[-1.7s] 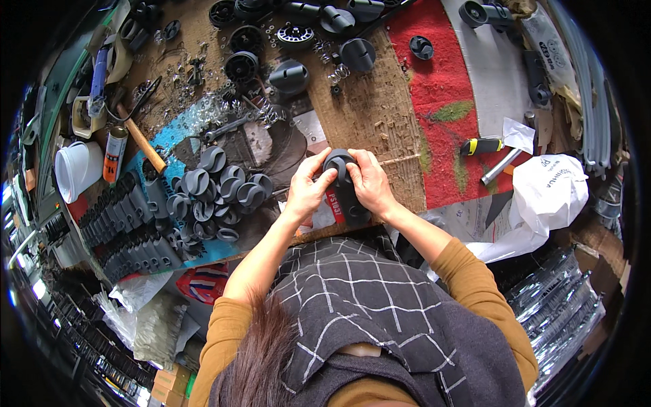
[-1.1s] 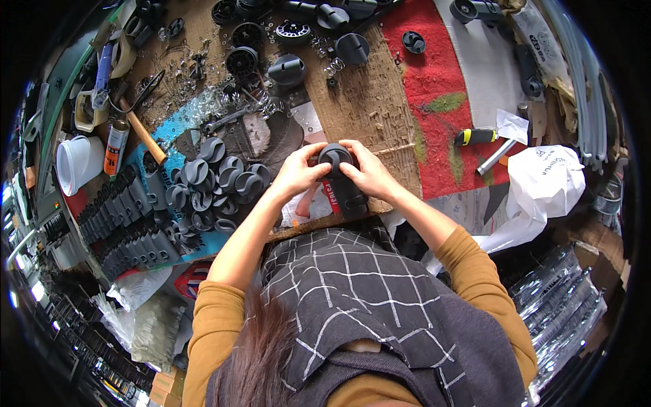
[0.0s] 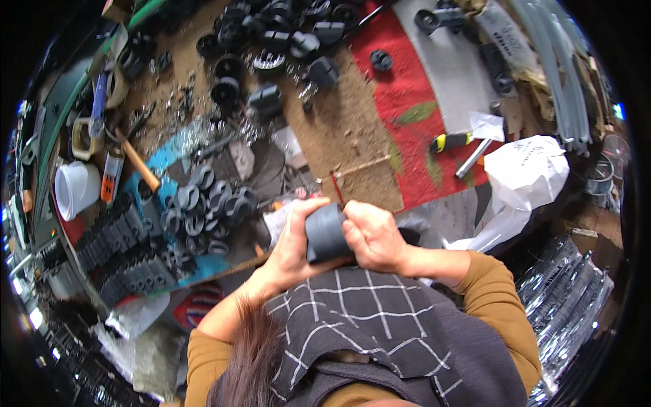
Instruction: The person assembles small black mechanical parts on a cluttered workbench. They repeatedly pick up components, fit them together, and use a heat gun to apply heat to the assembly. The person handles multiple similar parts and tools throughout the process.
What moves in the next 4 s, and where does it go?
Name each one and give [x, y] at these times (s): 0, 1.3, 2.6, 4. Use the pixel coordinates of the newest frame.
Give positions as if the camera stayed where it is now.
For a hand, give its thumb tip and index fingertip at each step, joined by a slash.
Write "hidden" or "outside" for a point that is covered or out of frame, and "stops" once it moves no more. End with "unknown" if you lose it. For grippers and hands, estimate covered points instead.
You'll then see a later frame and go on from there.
gray plastic hinge assembly: [329, 234] [342, 225] hidden hidden
bunch of dark plastic caps: [210, 207] [210, 207] [210, 207] [167, 226]
left hand: [342, 260]/[323, 201] [292, 187]/[328, 179] [247, 251]/[207, 243] [148, 239]/[156, 212]
right hand: [339, 227]/[348, 222] [345, 219]/[362, 208] [312, 243]/[308, 205] [179, 233]/[156, 201]

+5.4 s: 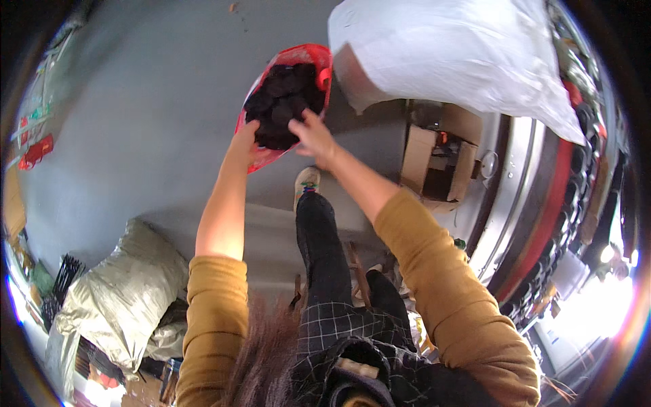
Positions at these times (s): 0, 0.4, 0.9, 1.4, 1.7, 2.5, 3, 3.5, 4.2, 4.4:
bunch of dark plastic caps: hidden hidden [485, 330] [474, 346] [468, 344] [479, 355] [419, 319] [293, 132] hidden hidden
left hand: [257, 121]/[260, 124] [359, 238]/[356, 227] [484, 346]/[491, 340] [473, 346]/[485, 335] [454, 347]/[483, 335] [475, 359]/[486, 344] [420, 322]/[415, 288] [246, 135]/[248, 133] [459, 357]/[474, 349] [453, 345]/[484, 330]
right hand: [288, 122]/[298, 111] [438, 334]/[453, 325] [476, 334]/[492, 335] [464, 350]/[481, 346] [442, 351]/[469, 351] [469, 360]/[490, 352] [404, 342]/[431, 301] [304, 155]/[317, 126] [445, 350]/[453, 358] [452, 344]/[459, 347]

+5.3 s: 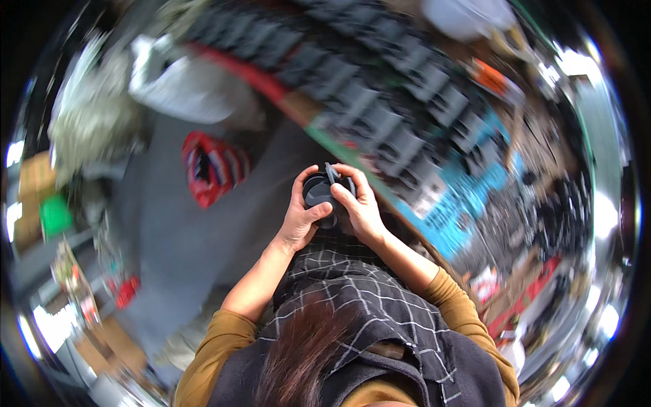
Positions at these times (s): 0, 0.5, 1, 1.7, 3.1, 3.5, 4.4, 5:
bunch of dark plastic caps: [325, 191] [185, 170] hidden hidden hidden hidden hidden hidden
gray hinge housing with round head: [470, 127] [470, 127] [470, 127] [470, 127] [470, 127] [470, 127] [470, 127] [485, 142]
pile of black round joint parts: [559, 214] [559, 214] [559, 214] [559, 214] [559, 214] [554, 193] [549, 213] [549, 213]
left hand: [330, 207]/[316, 168] [182, 191]/[184, 194] [307, 192]/[321, 186] [451, 257]/[467, 252] [496, 260]/[504, 263] [578, 188]/[578, 172] [465, 256]/[473, 261] [480, 153]/[488, 120]
right hand: [331, 188]/[333, 169] [188, 175]/[203, 160] [400, 279]/[402, 279] [328, 266]/[328, 266] [553, 259]/[558, 261] [573, 208]/[575, 211] [462, 255]/[472, 235] [470, 260]/[484, 249]

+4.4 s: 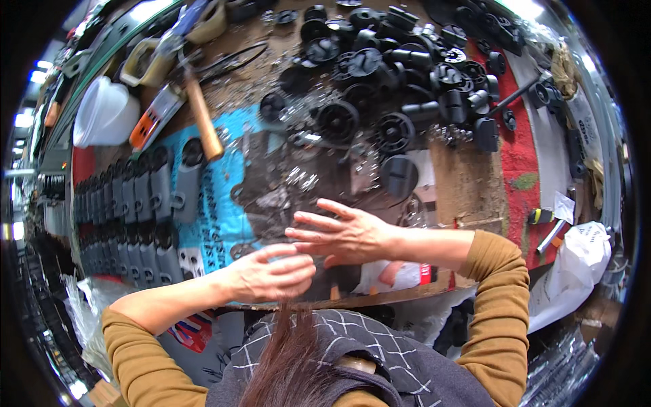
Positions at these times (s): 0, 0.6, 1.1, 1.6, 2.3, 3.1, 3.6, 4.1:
gray hinge housing with round head: [187, 181] [201, 159] [292, 254] [291, 261] [291, 261] [305, 271] stops
metal coil spring: hidden hidden hidden [263, 145] [325, 186] [314, 228] [314, 230] hidden
round dark joint cap with tube socket: hidden hidden [339, 120] [339, 120] [339, 120] [339, 120] [344, 100] [304, 236]
left hand: [292, 285]/[311, 279] [213, 173]/[187, 142] [306, 264]/[273, 215] [248, 152]/[253, 147] [262, 214]/[262, 203] [297, 245]/[278, 210] [267, 176]/[263, 161] [294, 252]/[290, 211]
right hand: [329, 265]/[295, 246] [351, 258]/[352, 230] [369, 198]/[378, 171] [331, 211]/[348, 178] [318, 208]/[320, 188] [312, 242]/[308, 223] [355, 119]/[336, 91] [327, 258]/[323, 215]

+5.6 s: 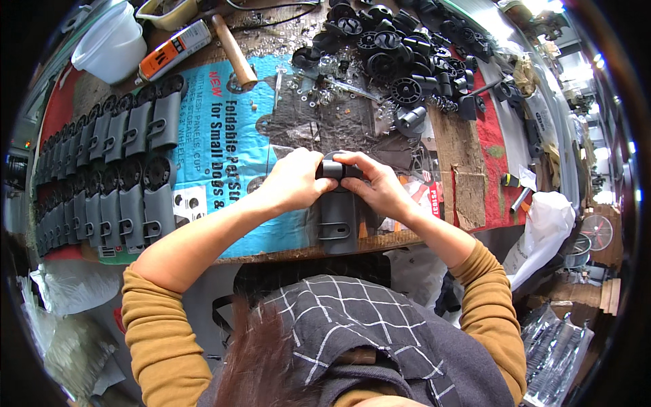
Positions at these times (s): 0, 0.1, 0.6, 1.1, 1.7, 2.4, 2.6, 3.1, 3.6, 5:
gray hinge housing with round head: [338, 209] [337, 208] [350, 210] [343, 175] [319, 209] [318, 213] [319, 211] stops
round dark joint cap with tube socket: [335, 169] [335, 167] [352, 170] [306, 171] hidden hidden hidden hidden hidden hidden
small metal washer: hidden hidden hidden hidden [316, 105] [312, 173] [311, 177] [311, 178] [312, 177] hidden
left hand: [334, 185]/[320, 172] [342, 175]/[321, 173] [364, 200]/[345, 172] [313, 184]/[281, 140] [329, 183]/[316, 154] [330, 184]/[305, 151] [333, 183]/[305, 151] [337, 184]/[306, 150] [339, 185]/[306, 149] [334, 181]/[322, 179]
right hand: [343, 183]/[336, 160] [345, 182]/[341, 161] [351, 224]/[342, 177] [322, 174]/[324, 156] [323, 109]/[324, 107] [322, 169]/[323, 166] [328, 108]/[328, 106] [322, 185]/[318, 167] [333, 137]/[332, 133] [244, 62]/[249, 48]

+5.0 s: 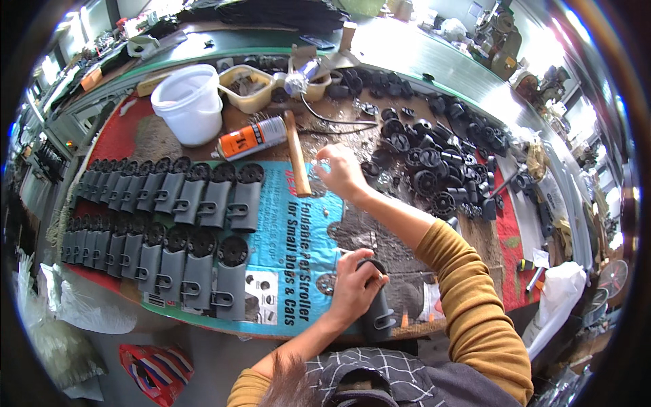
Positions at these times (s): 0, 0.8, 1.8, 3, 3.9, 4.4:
purple corded electric screwdriver: [303, 75] [317, 129] [439, 211] [433, 274] [387, 283] [439, 249]
left hand: [385, 280]/[375, 278] [386, 281]/[377, 278] [385, 278]/[376, 276] [386, 278]/[376, 271] [376, 274]/[373, 252] [378, 271]/[373, 252]
right hand: [315, 167]/[320, 155] [338, 181]/[351, 182] [430, 207]/[445, 189] [483, 279]/[457, 217] [433, 300]/[412, 235] [437, 242]/[420, 197]

